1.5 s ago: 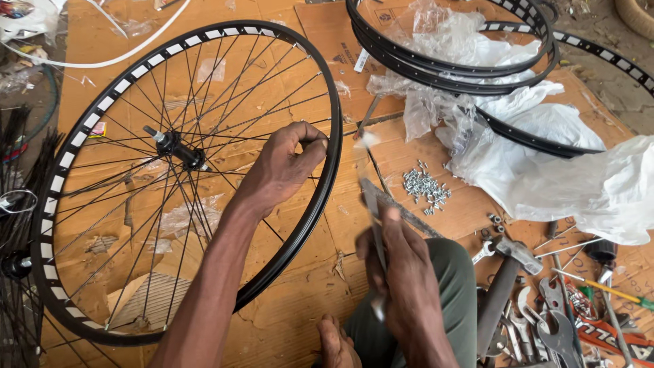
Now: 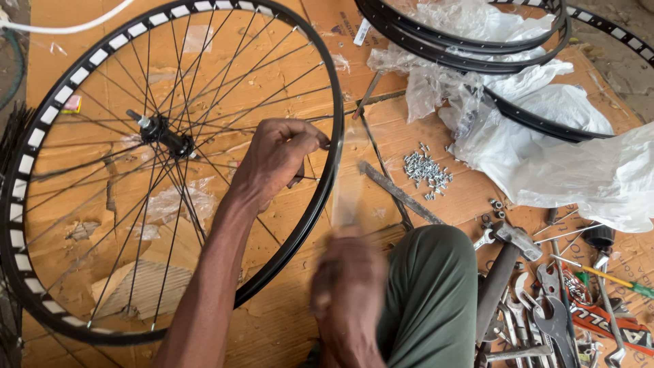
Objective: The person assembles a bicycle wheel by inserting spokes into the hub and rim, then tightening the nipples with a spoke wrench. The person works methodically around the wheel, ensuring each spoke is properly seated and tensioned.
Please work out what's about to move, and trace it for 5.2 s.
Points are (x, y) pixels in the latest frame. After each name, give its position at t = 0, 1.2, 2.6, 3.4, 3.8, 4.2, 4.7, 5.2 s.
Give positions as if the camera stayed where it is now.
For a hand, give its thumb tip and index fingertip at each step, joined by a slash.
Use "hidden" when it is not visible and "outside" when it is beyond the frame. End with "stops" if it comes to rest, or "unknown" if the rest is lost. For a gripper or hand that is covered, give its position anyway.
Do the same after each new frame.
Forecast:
black spoked bicycle wheel: (172, 153) (176, 173) (179, 171) (181, 166) (186, 169) (188, 164) (192, 165) (203, 160)
silver offset ring spanner: (348, 210) (352, 224) stops
left hand: (313, 141)/(324, 146) (332, 182)/(331, 186) (336, 171)/(333, 179) (343, 172)/(335, 184) (342, 183)/(338, 187) (344, 168)/(343, 179) (347, 177)/(342, 183) (354, 172)/(353, 174)
right hand: (362, 221)/(354, 209) (354, 194)/(352, 183) (354, 187)/(354, 179) (350, 188)/(352, 177) (347, 193)/(347, 188) (355, 183)/(356, 175) (358, 185)/(357, 177) (369, 180)/(368, 174)

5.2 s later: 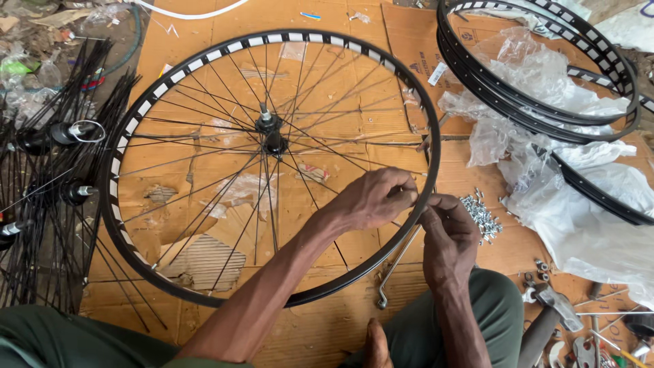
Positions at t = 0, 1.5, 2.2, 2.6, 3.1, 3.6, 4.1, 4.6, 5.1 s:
black spoked bicycle wheel: (271, 153) (275, 159) (290, 167) (296, 170) (299, 175) (294, 173) (289, 177) (283, 167) (277, 165)
left hand: (409, 197)/(404, 199) (412, 204)/(396, 214) (175, 60)/(169, 51) (181, 73)/(183, 68) (181, 73)/(185, 69) (203, 59)/(203, 54) (220, 52)/(223, 52) (226, 69)/(223, 46) (273, 160)/(251, 128)
right hand: (422, 209)/(422, 202) (417, 220)/(418, 212) (446, 234)/(452, 211) (465, 247)/(474, 230) (439, 258)/(450, 241) (453, 244)/(457, 228) (456, 252)/(457, 238) (445, 235)/(440, 227) (400, 227)/(418, 209)

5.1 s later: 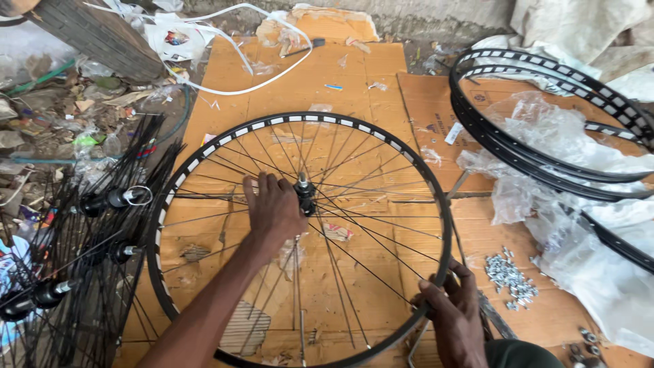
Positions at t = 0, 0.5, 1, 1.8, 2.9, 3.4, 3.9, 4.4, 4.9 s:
black spoked bicycle wheel: (302, 220) (320, 228) (308, 248) (296, 261) (296, 264) (291, 259) (287, 260) (288, 258) (290, 264)
silver offset ring spanner: (424, 325) (424, 325) (424, 325) (424, 325) outside stops
handful of silver spoke nipples: hidden hidden hidden hidden hidden (508, 269) (537, 283) (553, 280) hidden
left hand: (298, 214)/(279, 185) (298, 233)/(294, 212) (283, 258)/(287, 219) (311, 276)/(303, 267) (303, 267)/(319, 272) (369, 266)/(361, 287) (403, 295)/(401, 288) (470, 316)/(440, 326) (452, 308)/(455, 308)
right hand: (426, 284)/(444, 266) (456, 269)/(475, 253) (473, 247)/(473, 230) (438, 287)/(445, 281) (617, 362)/(629, 367) (506, 273)/(502, 257) (531, 264)/(530, 258) (556, 261)/(544, 252) (489, 295)/(486, 291)

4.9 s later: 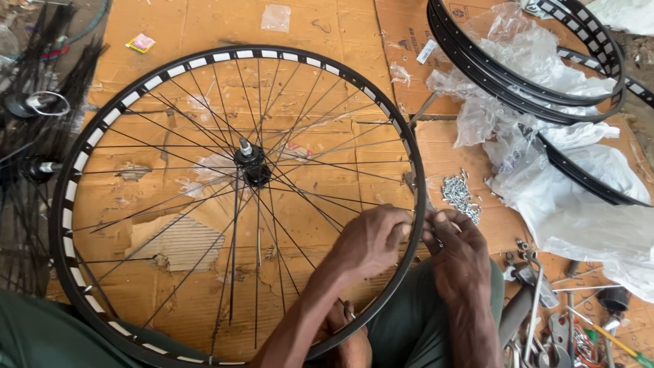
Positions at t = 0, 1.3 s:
left hand: (407, 226)/(411, 227) (394, 215)/(392, 204)
right hand: (443, 216)/(441, 212) (422, 238)/(426, 230)

